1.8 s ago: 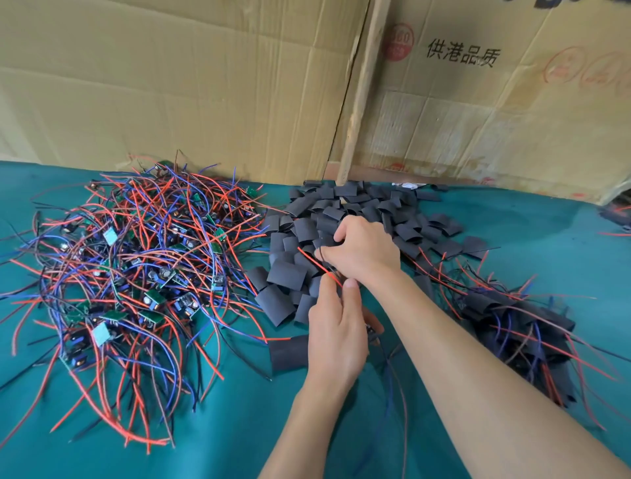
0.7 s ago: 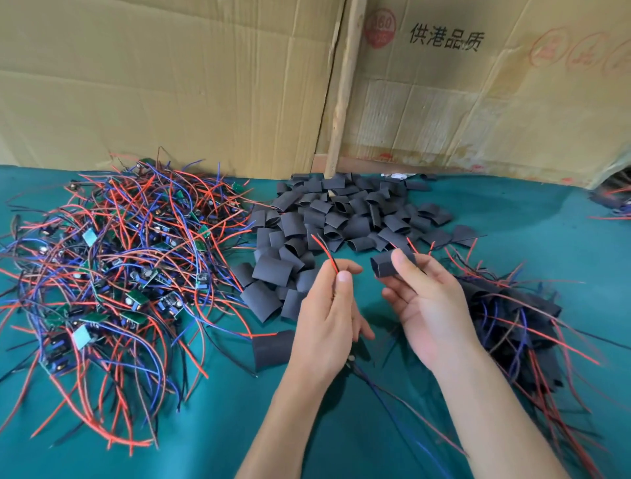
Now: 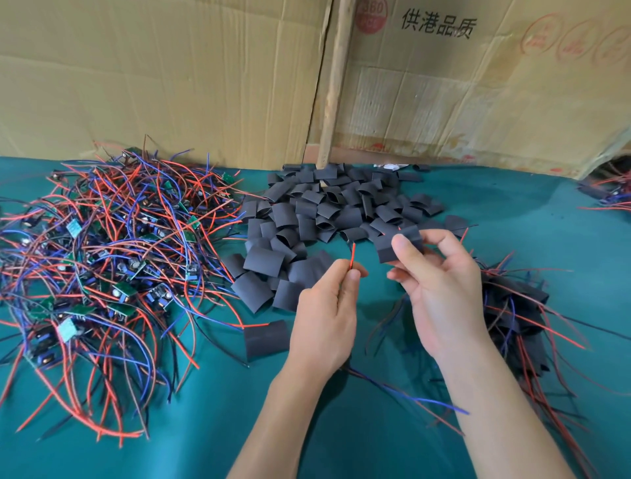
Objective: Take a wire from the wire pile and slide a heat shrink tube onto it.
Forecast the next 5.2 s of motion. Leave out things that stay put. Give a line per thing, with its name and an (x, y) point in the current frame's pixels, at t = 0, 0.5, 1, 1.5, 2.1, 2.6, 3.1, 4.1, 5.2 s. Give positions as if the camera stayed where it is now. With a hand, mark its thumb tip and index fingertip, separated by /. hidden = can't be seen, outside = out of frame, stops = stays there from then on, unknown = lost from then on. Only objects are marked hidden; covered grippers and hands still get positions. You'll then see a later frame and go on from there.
wired circuit board: (349, 369) (351, 371) (354, 372) (354, 373) (343, 290) (364, 280) (363, 274) (362, 278) hidden
black heat shrink tube: (394, 245) (385, 246) (391, 248) (367, 272) (416, 253) (440, 243) (388, 259) (385, 262) hidden
left hand: (354, 268)/(364, 281) (358, 276)/(361, 292) (363, 279)/(358, 293) (355, 299)/(355, 279) (365, 286)/(361, 277) (368, 292)/(359, 275) (358, 281)/(356, 273) (356, 287)/(358, 273) (354, 291)/(363, 294)
right hand: (392, 239)/(405, 243) (380, 245)/(398, 246) (388, 245)/(403, 243) (359, 274)/(374, 268) (412, 246)/(436, 247) (435, 240)/(456, 245) (386, 257)/(392, 248) (380, 259)/(389, 250) (381, 222)/(394, 227)

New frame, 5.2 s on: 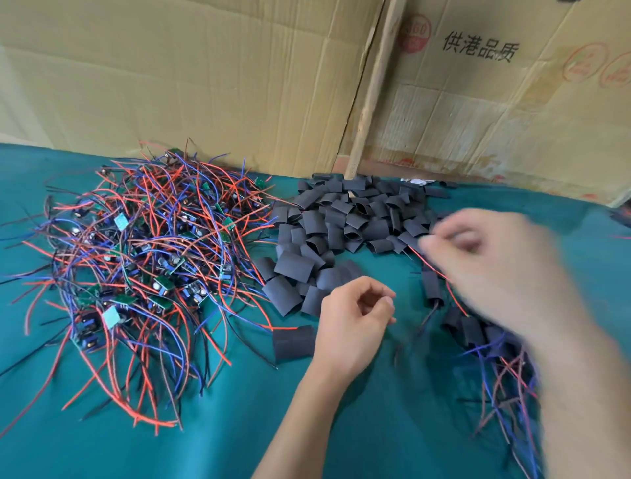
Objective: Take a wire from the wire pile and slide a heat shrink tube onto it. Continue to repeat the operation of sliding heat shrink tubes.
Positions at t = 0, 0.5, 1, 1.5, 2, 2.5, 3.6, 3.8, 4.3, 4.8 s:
wired circuit board: (226, 271) (273, 246) (344, 209) (342, 291) (339, 292) (349, 294) (385, 303) (386, 302) (382, 300) (364, 302)
black heat shrink tube: hidden hidden hidden hidden (354, 261) (395, 265) (467, 243) (486, 243) (430, 257) (396, 280)
right hand: (423, 238)/(432, 243) (217, 265)/(229, 263) (332, 181)/(330, 202) (371, 263)/(360, 254) (350, 275)/(360, 265) (400, 270)/(412, 281) (462, 238)/(472, 240) (482, 237)/(496, 243) (421, 257)/(430, 253) (385, 283)/(386, 268)

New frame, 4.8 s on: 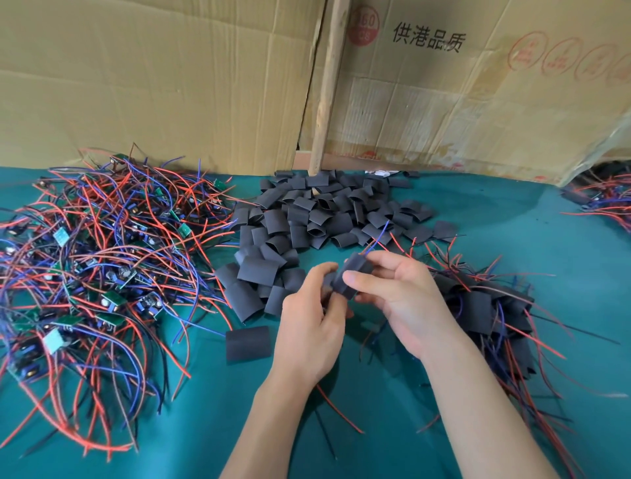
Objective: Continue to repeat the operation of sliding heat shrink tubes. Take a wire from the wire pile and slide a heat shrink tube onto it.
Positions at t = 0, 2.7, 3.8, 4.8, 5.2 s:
black heat shrink tube: (352, 276) (473, 278) hidden hidden hidden
wired circuit board: hidden (301, 232) (322, 287) (305, 287) (310, 287)
black heat shrink tube: hidden hidden (334, 265) (334, 288) (334, 288)
bunch of sleeved wires: (487, 324) (487, 324) (487, 324) (503, 318) (553, 327)
left hand: (335, 296)/(346, 275) (317, 272)/(332, 272) (325, 271)/(323, 282) (313, 273)/(318, 279) (315, 277)/(319, 284)
right hand: (346, 278)/(347, 263) (335, 255)/(335, 267) (332, 284)/(337, 268) (419, 307)/(416, 290) (476, 321)/(455, 293)

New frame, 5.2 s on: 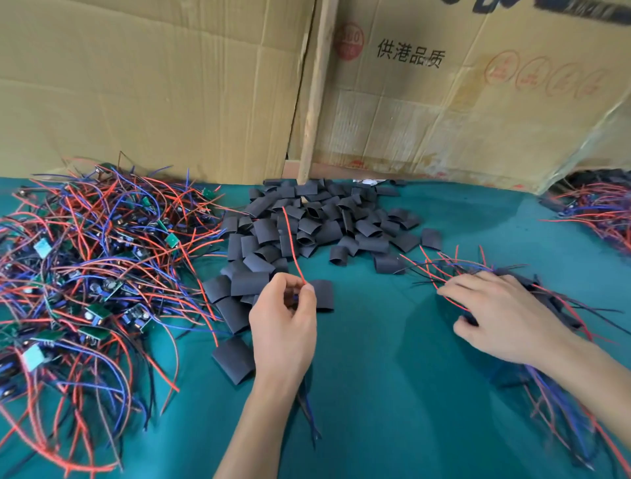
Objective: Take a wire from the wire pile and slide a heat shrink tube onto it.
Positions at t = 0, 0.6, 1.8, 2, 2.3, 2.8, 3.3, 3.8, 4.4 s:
wired circuit board: (299, 295) (302, 297) (317, 295) (322, 296) (322, 296) (321, 297) (323, 299) (340, 303) (346, 301)
black heat shrink tube: (389, 265) (384, 264) (389, 260) (391, 261) (391, 253) (393, 254) (357, 270) (378, 259) (394, 254)
bunch of sleeved wires: (532, 331) (511, 314) stops
left hand: (304, 285)/(308, 293) (308, 282)/(316, 284) (316, 291)/(334, 287) (322, 292)/(340, 289) (323, 292)/(341, 290) (321, 291)/(340, 291) (326, 292)/(338, 284) (343, 300)/(350, 296) (361, 315)/(350, 298)
right hand: (461, 326)/(441, 299) (380, 262)/(386, 267) (382, 254)/(381, 245) (390, 251)/(391, 247) (388, 250)/(390, 249) (396, 253)/(396, 244) (352, 279)/(356, 249) (373, 262)/(379, 252) (388, 255)/(402, 250)

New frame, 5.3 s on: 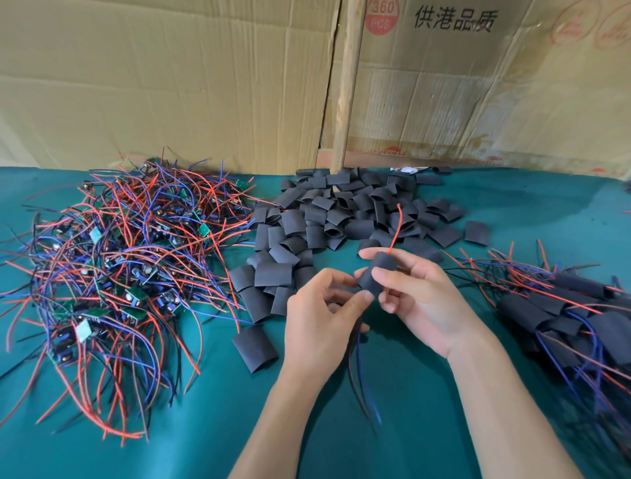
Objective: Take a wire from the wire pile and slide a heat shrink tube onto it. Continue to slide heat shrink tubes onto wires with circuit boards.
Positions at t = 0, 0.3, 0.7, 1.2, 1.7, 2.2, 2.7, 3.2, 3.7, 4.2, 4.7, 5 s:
wired circuit board: hidden hidden hidden hidden (126, 247) (304, 247) (315, 243) (369, 263) (421, 255) (339, 268) (328, 272) (329, 279)
left hand: (367, 293)/(357, 291) (362, 287)/(349, 298) (362, 297)/(365, 300) (353, 297)/(360, 300) (356, 297)/(360, 299) (317, 258)/(331, 264) (311, 285)/(323, 257) (345, 302)/(380, 287) (358, 285)/(374, 271) (339, 272)/(346, 267) (342, 274)/(331, 280) (345, 264)/(335, 270)
right hand: (375, 274)/(363, 258) (368, 279)/(355, 265) (502, 233)/(531, 232) (175, 279)/(187, 262) (196, 216)/(218, 245) (338, 332)/(353, 348) (332, 288)/(331, 272) (380, 291)/(358, 278) (431, 244)/(420, 245) (358, 309)/(335, 248) (318, 319)/(320, 312) (319, 315)/(330, 303)

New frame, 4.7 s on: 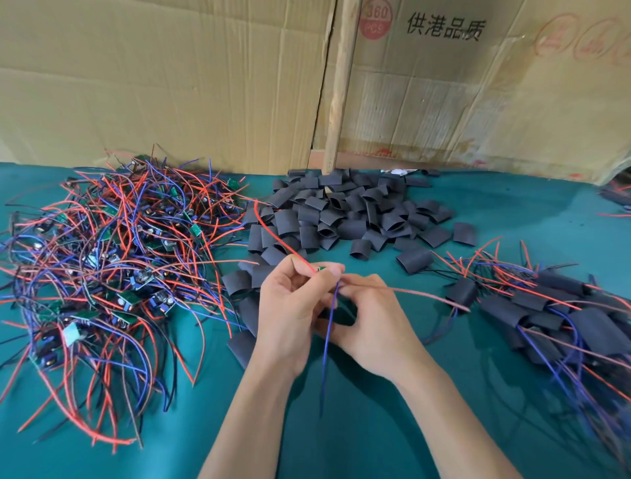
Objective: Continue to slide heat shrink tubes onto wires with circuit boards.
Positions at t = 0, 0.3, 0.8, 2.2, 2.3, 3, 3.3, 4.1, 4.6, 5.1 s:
wired circuit board: (324, 272) (325, 279) (345, 288) (350, 297) (351, 297) (355, 302) (359, 291) (360, 287) (486, 271) hidden
black heat shrink tube: hidden hidden (366, 271) (443, 247) (441, 249) (387, 266) (381, 275) (373, 276) (495, 250) (513, 281)
left hand: (339, 273)/(326, 279) (341, 264)/(331, 270) (345, 283)/(356, 264) (357, 285)/(371, 283) (357, 286)/(372, 284) (364, 291)/(373, 291) (351, 304)/(357, 273) (357, 293)/(349, 281) (367, 294)/(362, 305) (358, 295)/(365, 298)
right hand: (313, 319)/(316, 311) (314, 314)/(325, 302) (364, 281)/(370, 256) (452, 234)/(455, 248) (451, 235)/(453, 250) (377, 258)/(388, 261) (365, 276)/(384, 269) (371, 279)/(372, 261) (471, 248)/(466, 243) (208, 291)/(216, 288)

